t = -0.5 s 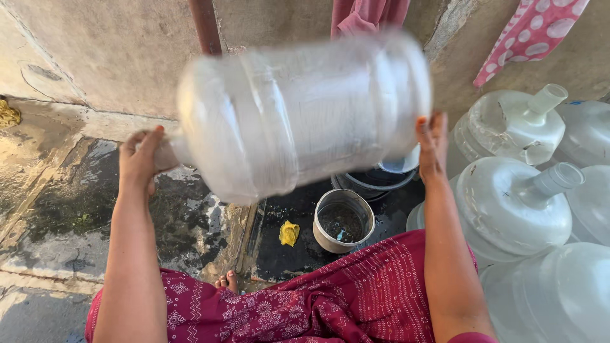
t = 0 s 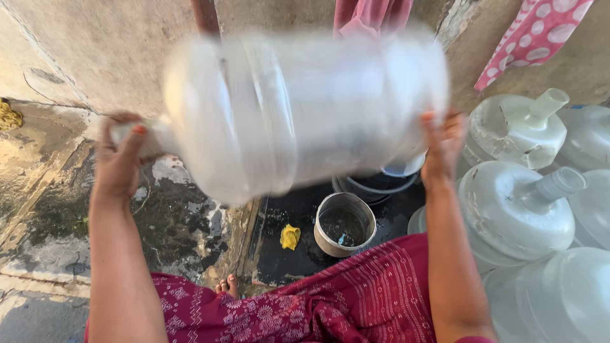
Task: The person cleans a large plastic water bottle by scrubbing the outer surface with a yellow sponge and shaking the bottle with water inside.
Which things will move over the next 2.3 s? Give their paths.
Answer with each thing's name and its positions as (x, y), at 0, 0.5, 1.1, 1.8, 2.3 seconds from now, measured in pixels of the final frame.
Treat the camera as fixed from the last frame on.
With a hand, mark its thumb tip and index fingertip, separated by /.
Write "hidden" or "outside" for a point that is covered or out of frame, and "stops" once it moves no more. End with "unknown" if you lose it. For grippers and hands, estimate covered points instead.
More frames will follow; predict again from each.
large clear plastic water bottle: (303, 114) (301, 104) (296, 80) (298, 158) (311, 99)
left hand: (145, 127)/(137, 119) (143, 130)/(145, 133) (121, 128)/(113, 120) (171, 148)/(175, 165) (118, 118)/(126, 120)
right hand: (426, 115)/(437, 109) (439, 112)/(433, 128) (440, 113)/(448, 101) (390, 135)/(400, 137) (465, 134)/(438, 110)

